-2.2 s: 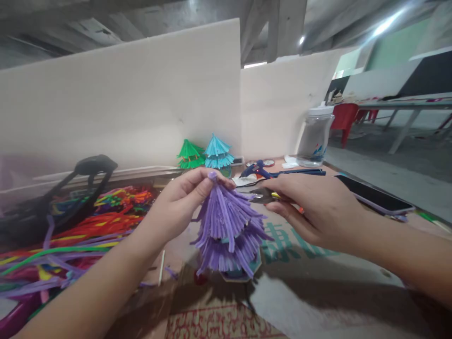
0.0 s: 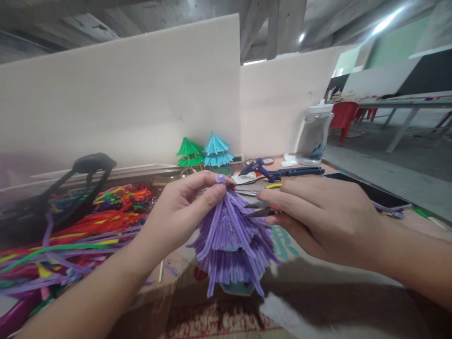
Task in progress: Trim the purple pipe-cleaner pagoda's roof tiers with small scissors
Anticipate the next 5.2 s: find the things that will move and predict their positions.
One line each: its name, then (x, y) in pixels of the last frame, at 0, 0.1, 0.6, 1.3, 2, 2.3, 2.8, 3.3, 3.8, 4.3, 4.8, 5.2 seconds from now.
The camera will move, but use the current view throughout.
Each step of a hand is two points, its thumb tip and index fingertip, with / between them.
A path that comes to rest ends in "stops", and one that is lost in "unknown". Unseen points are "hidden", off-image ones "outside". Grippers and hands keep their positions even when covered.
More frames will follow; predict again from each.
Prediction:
left hand: (227, 187)/(232, 186) (226, 187)/(233, 187) (228, 187)/(235, 186) (227, 187)/(235, 186) (228, 187)/(235, 186) (227, 189)/(235, 188) (230, 191)/(236, 192) (230, 191)/(235, 192) (232, 193)/(237, 194) stops

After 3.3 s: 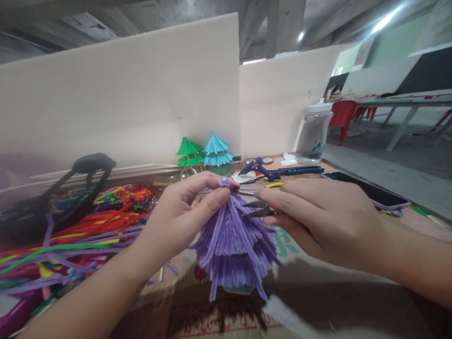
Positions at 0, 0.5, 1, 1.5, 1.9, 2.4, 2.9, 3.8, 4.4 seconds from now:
purple pipe-cleaner pagoda: (233, 239) (234, 242) (235, 242) (235, 242) (235, 243) (236, 245) (234, 242) (233, 218) (232, 219)
small dark scissors: (260, 209) (258, 210) (260, 212) (256, 212) (261, 209) (256, 211) (261, 209) (256, 212) (276, 217)
left hand: (230, 190)/(234, 191) (231, 192)/(237, 193) (231, 192)/(238, 193) (231, 193)/(238, 193) (231, 194)/(238, 193) (233, 195)/(239, 195) (231, 192)/(237, 193) (251, 224)/(241, 206) (217, 187)/(211, 149)
right hand: (269, 217)/(256, 198) (265, 220)/(252, 198) (269, 219)/(255, 200) (269, 219)/(255, 204) (269, 216)/(255, 199) (268, 220)/(251, 199) (271, 217)/(256, 199) (273, 221)/(252, 202) (273, 221)/(267, 215)

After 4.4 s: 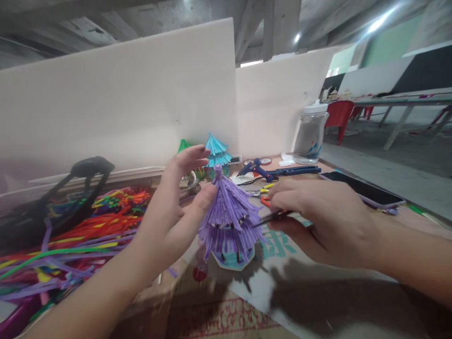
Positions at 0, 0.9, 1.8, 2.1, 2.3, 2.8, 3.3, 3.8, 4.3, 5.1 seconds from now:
purple pipe-cleaner pagoda: (229, 220) (228, 221) (220, 222) (220, 223) (221, 224) (221, 224) (222, 225) (223, 229) (222, 226) (228, 225)
small dark scissors: (271, 218) (257, 227) (252, 206) (251, 207) (251, 207) (251, 208) (251, 209) (250, 210) (256, 206) (251, 199)
left hand: (214, 189)/(207, 151) (222, 187)/(228, 179) (215, 181)/(213, 183) (217, 183)/(216, 184) (219, 186)/(219, 186) (221, 187)/(220, 186) (221, 191)/(220, 188) (226, 194)/(224, 191) (221, 189)/(221, 187) (214, 182)/(220, 162)
right hand: (269, 221)/(263, 216) (273, 232)/(260, 218) (269, 210)/(260, 209) (264, 211)/(257, 208) (266, 210)/(256, 207) (268, 211)/(255, 206) (265, 215)/(253, 202) (269, 214)/(253, 203) (270, 210)/(258, 200) (252, 207)/(248, 203)

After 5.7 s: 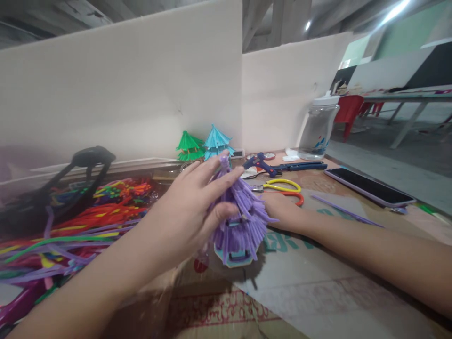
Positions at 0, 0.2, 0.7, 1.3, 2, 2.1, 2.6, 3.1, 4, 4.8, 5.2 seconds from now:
purple pipe-cleaner pagoda: (236, 217) (237, 217) (228, 224) (228, 225) (227, 226) (226, 227) (225, 227) (221, 229) (256, 188) (256, 170) (257, 170)
small dark scissors: (255, 200) (256, 202) (258, 207) (258, 206) (258, 205) (257, 205) (251, 199) (268, 169) (271, 191) (267, 198) (268, 198)
left hand: (234, 204)/(242, 175) (232, 221)/(251, 199) (213, 184)/(220, 149) (219, 202)/(230, 197) (224, 192)/(224, 167) (222, 186)/(224, 168) (220, 193)/(228, 168) (218, 180)/(227, 181) (227, 195)/(224, 195) (216, 203)/(218, 213) (219, 204)/(220, 216)
right hand: (253, 211)/(246, 208) (253, 211)/(250, 211) (253, 209)/(251, 209) (253, 210)/(249, 208) (255, 210)/(250, 208) (255, 210)/(250, 208) (253, 197)/(246, 199) (269, 179)/(255, 165) (279, 195)/(265, 187) (290, 206)/(273, 191) (285, 205)/(272, 195)

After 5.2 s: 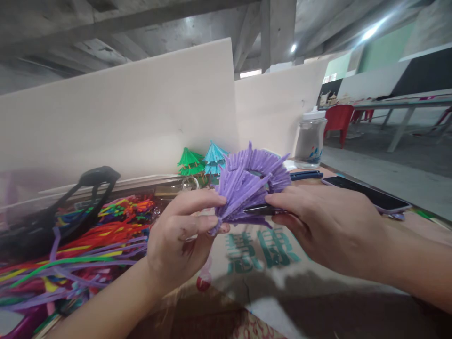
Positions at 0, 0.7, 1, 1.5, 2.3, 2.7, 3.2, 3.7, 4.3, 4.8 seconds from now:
purple pipe-cleaner pagoda: (250, 186) (252, 189) (252, 188) (254, 191) (254, 193) stops
small dark scissors: (262, 211) (261, 212) (263, 209) (260, 214) stops
left hand: (218, 219)/(218, 231) (219, 220)/(219, 231) (219, 218)/(216, 229) (221, 221)/(220, 232) (223, 219)/(225, 226) (222, 220)/(227, 229) (225, 220)/(226, 229) (226, 221)/(228, 230) (226, 221)/(228, 227) (226, 221)/(227, 226)

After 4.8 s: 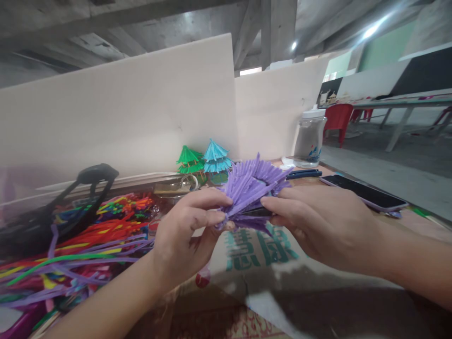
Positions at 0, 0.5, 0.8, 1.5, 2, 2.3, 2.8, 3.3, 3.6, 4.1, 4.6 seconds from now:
purple pipe-cleaner pagoda: (254, 191) (254, 191) (254, 192) (256, 192) (256, 193) (256, 193) (256, 194) (237, 213) (211, 225) (215, 225) (218, 226)
small dark scissors: (258, 213) (257, 213) (256, 212) (256, 214) (259, 213) (256, 215) (256, 216) (274, 182) (253, 195) (251, 207) (254, 207)
left hand: (226, 218)/(227, 223) (225, 217)/(227, 223) (225, 216)/(227, 222) (226, 218)/(229, 224) (224, 218)/(230, 222) (223, 219)/(228, 224) (225, 219)/(230, 225) (212, 188)/(212, 186) (206, 179)/(209, 173) (217, 204)/(213, 182) (218, 190)/(224, 188)
right hand: (283, 218)/(265, 209) (283, 217)/(264, 210) (283, 217)/(265, 211) (284, 221)/(262, 213) (278, 218)/(263, 210) (281, 223)/(262, 214) (280, 224)/(260, 215) (271, 194)/(265, 178) (255, 197)/(255, 197) (248, 213)/(248, 206) (250, 216)/(250, 208)

